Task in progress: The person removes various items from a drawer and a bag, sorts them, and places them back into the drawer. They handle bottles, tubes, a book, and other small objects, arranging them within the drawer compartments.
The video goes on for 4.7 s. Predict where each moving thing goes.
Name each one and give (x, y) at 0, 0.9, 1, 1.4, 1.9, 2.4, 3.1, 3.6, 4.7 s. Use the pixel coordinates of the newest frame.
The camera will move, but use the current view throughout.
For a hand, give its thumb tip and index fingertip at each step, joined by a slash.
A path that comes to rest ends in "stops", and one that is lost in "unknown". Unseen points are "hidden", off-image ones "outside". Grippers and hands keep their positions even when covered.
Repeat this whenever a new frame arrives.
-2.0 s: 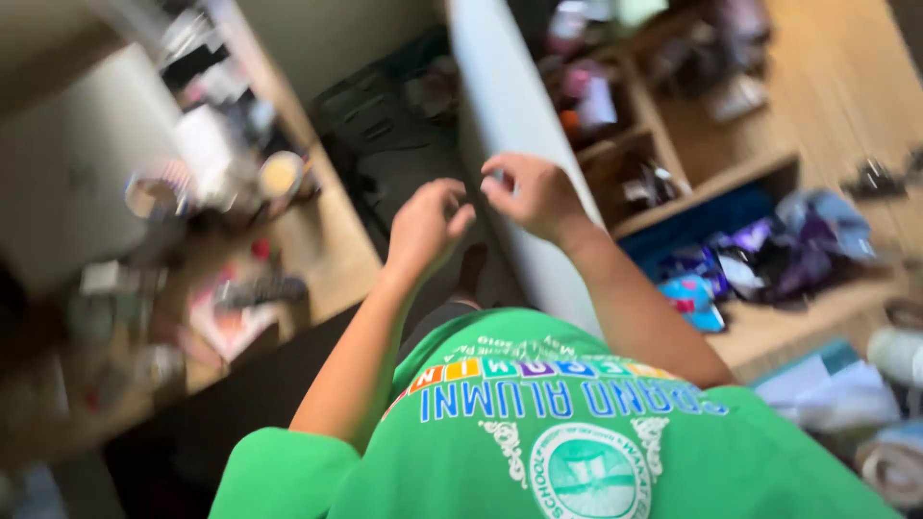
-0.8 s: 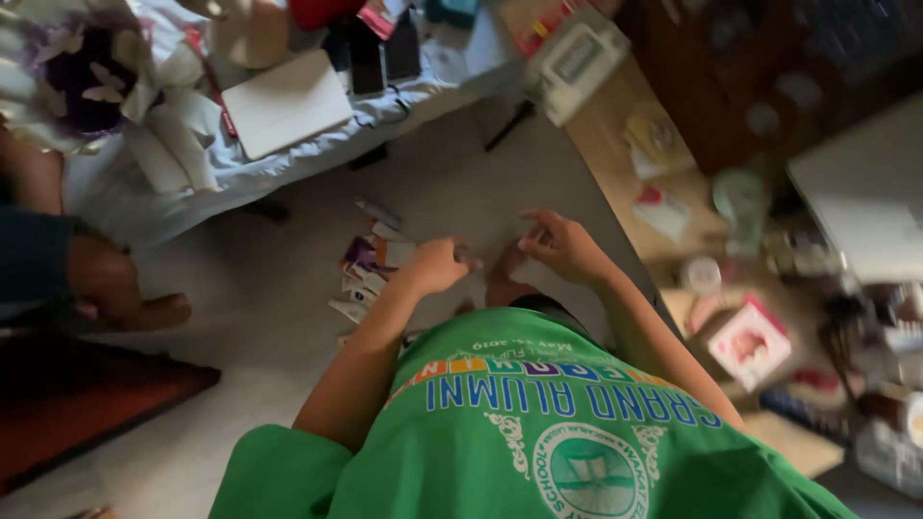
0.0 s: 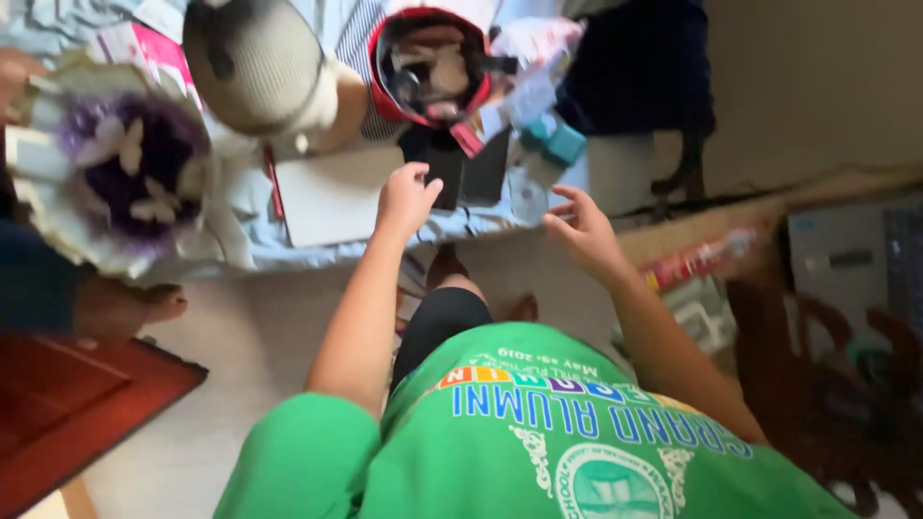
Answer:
round black compact: hidden (450, 59) (462, 72) (505, 88) (506, 100) (505, 113) (508, 112) (476, 73) hidden
small round white container: hidden hidden hidden hidden (411, 46) (406, 50) (401, 55) (406, 43) (437, 77)
left hand: (437, 181)/(424, 166) (443, 85)/(447, 60) (457, 88)/(457, 60) (461, 72)/(436, 71) (407, 56)/(400, 37) (431, 51)/(434, 37) (442, 63)/(441, 60) (419, 56)/(419, 43) (439, 63)/(436, 32)
right hand: (547, 217)/(554, 189) (480, 69)/(466, 82) (473, 75)/(464, 80) (521, 77)/(510, 75) (524, 88)/(514, 81) (520, 105)/(520, 91) (521, 104)/(523, 93) (480, 81)/(491, 62) (493, 65)/(500, 70)

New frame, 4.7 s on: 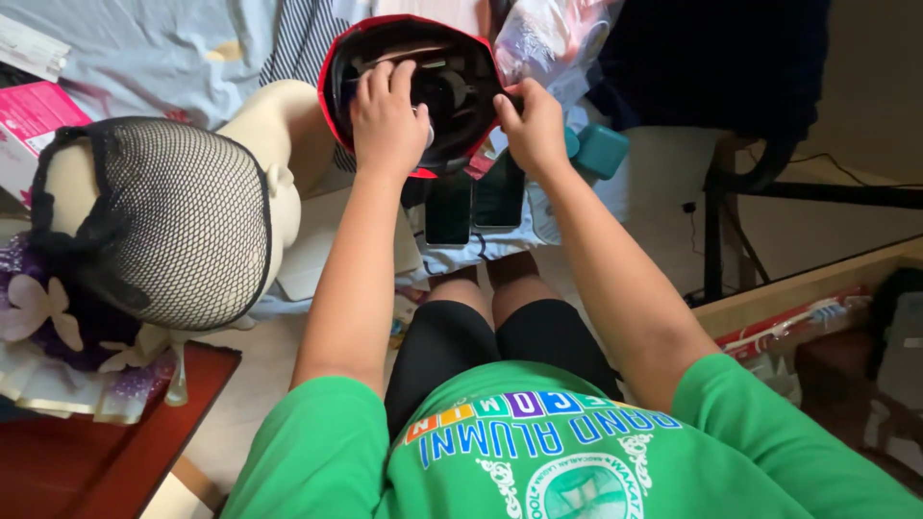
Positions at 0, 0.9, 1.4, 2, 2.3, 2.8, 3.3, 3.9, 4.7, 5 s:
red cosmetic bag with black lining: (415, 92) (412, 117) (416, 109) (422, 104) (410, 80) (382, 47) stops
orange and pink flat packets: (482, 161) (482, 161) (482, 161) (482, 161) (482, 161) (482, 161) (509, 154) (474, 185) (497, 175) (505, 181)
left hand: (420, 110)/(408, 67) (488, 131)/(482, 128) (441, 120)/(435, 129) (365, 122)/(328, 130) (401, 136)/(392, 121) (421, 111)/(406, 97) (515, 161)/(492, 122) (459, 203)/(454, 189) (474, 171)/(479, 174) (483, 168)/(495, 175)
right hand: (498, 99)/(508, 100) (525, 129)/(515, 134) (574, 105)/(561, 110) (537, 105)/(544, 91) (504, 86)/(500, 63) (565, 105)/(566, 93) (555, 151)/(554, 152) (512, 170)/(499, 172) (533, 156)/(526, 159) (531, 156)/(526, 163)

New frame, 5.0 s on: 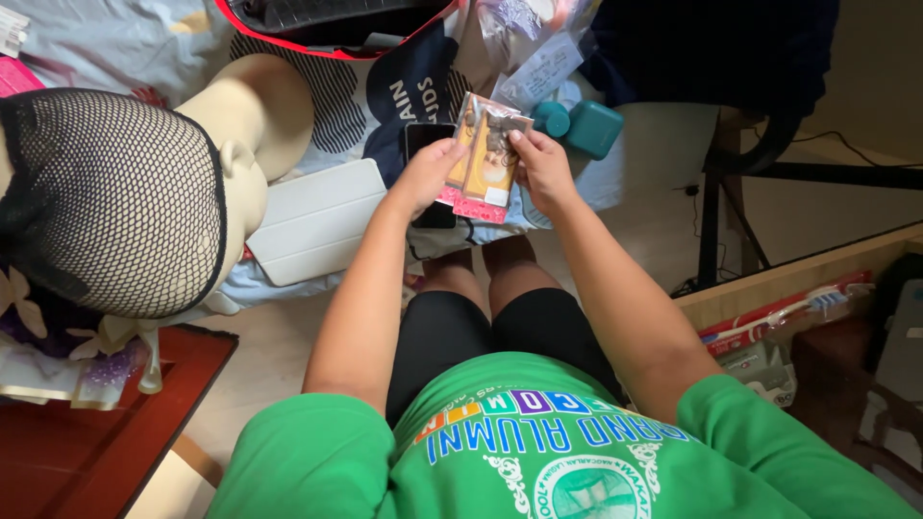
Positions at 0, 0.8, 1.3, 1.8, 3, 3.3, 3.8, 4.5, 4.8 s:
orange and pink flat packets: (485, 159) (385, 107) (385, 107) (385, 107) (385, 107) (385, 107) (385, 107) (447, 122) (477, 161)
white card in clear sleeve: (542, 69) (546, 73) (526, 128) (515, 187) (527, 137) (522, 139) (505, 153) (507, 152) (511, 157)
small instant photo: (497, 112) (497, 112) (497, 112) (497, 112) (500, 158) (497, 165) (493, 160) (494, 153) hidden
left hand: (463, 146)/(477, 152) (527, 96)/(511, 71) (496, 141)/(498, 141) (489, 195)/(486, 176) (468, 168)/(476, 166) (481, 162)/(476, 130) (485, 178)/(470, 119) (436, 130)/(420, 119) (473, 164)/(457, 124)
right hand: (515, 132)/(510, 140) (558, 145)/(551, 166) (567, 124)/(546, 118) (534, 183)/(536, 177) (516, 161)/(507, 150) (512, 170)/(505, 157) (494, 185)/(497, 176) (496, 170)/(498, 165) (487, 172)/(486, 160)

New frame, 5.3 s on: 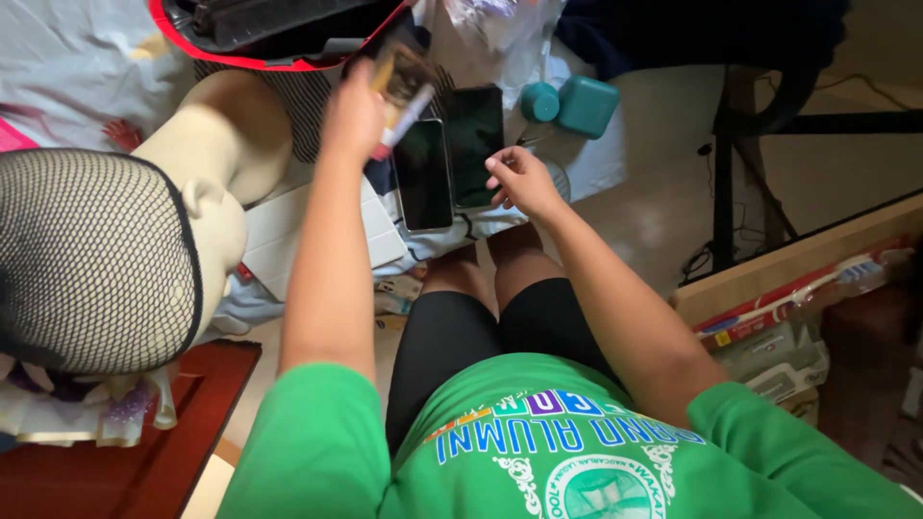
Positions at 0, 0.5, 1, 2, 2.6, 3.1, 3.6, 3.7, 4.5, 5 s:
orange and pink flat packets: (399, 92) (376, 84) stops
small teal bottle: (539, 102) (539, 102) (489, 87) outside (275, 3) stops
teal soap case: (586, 107) (586, 107) (580, 106) outside outside outside stops
clear flat packet with round item: (555, 180) (555, 180) (555, 180) hidden hidden (536, 179) (536, 181) (554, 169) (395, 62) hidden
thin dark hair clip: hidden hidden hidden hidden hidden (533, 141) (528, 139) (465, 122) (350, 106) hidden
left hand: (368, 99)/(366, 74) (523, 136)/(529, 95) (491, 83)/(489, 75) outside (309, 25)/outside (489, 168)/(489, 154) (526, 144)/(521, 133) (463, 128)/(458, 120) (366, 101)/(353, 95) (408, 142)/(382, 133)
right hand: (490, 161)/(492, 162) (555, 148)/(568, 152) (566, 115)/(573, 112) (346, 11)/outside outside (546, 185)/(573, 173) (520, 205)/(570, 166) (527, 193)/(579, 160) (414, 135)/(407, 66) (537, 276)/(550, 237)

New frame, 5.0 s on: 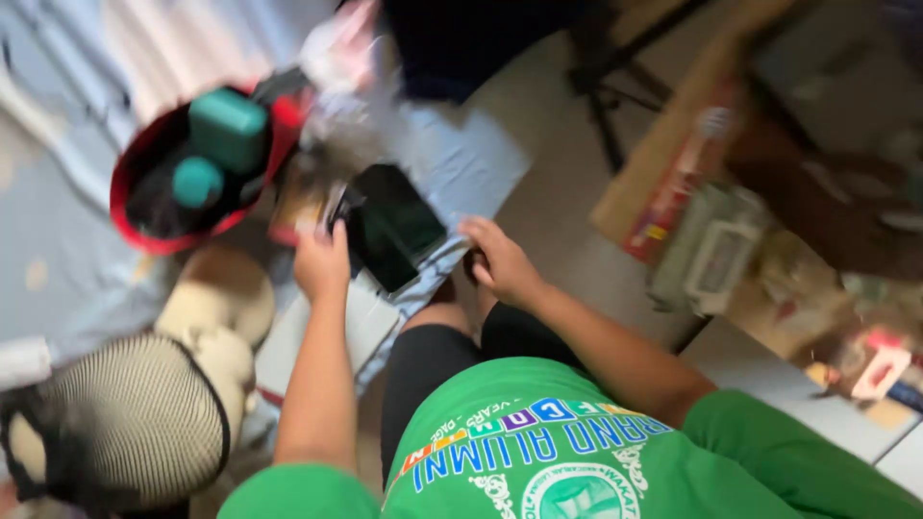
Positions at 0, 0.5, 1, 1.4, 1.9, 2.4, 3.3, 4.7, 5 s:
toothbrush in red packaging: (684, 173) (684, 173) (695, 172) (653, 138) (707, 184) (704, 206) (704, 206) hidden hidden
small clear jar with white lid: hidden (860, 369) (860, 369) (860, 369) (860, 369) (860, 369) outside outside outside
left hand: (339, 227)/(318, 231) (550, 271)/(538, 279) (706, 266)/(702, 253) (660, 224)/(650, 198) (741, 255)/(740, 221) (813, 388)/(859, 375) outside outside outside
right hand: (478, 267)/(468, 233) (641, 341)/(639, 337) (785, 406)/(804, 404) (794, 413)/(812, 405) (782, 396)/(801, 381) (800, 445)/(812, 437) (869, 447)/(867, 436) outside outside

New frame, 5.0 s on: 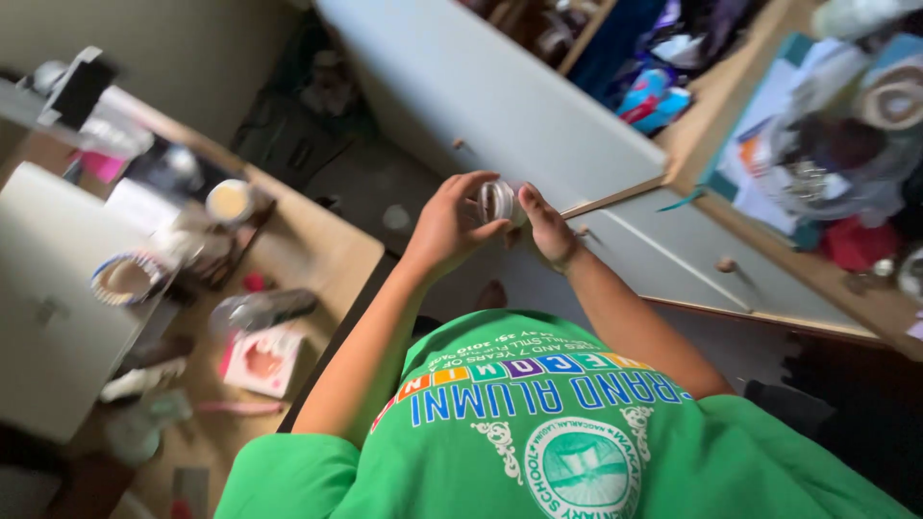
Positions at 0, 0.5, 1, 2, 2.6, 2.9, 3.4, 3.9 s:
small clear jar with white lid: (496, 203) outside outside outside stops
bunch of purple, black and blue sachets: (675, 61) (675, 61) (675, 61) (686, 45) (666, 20) (670, 27) (677, 40) (674, 55)
left hand: (503, 227)/(492, 177) outside outside outside outside outside (684, 7)/outside (655, 11)/outside
right hand: (529, 190)/(500, 200) (622, 50)/(617, 32) (618, 16)/(619, 16) (677, 33)/(695, 38) outside outside (702, 11)/(688, 19) (665, 11)/(649, 42)

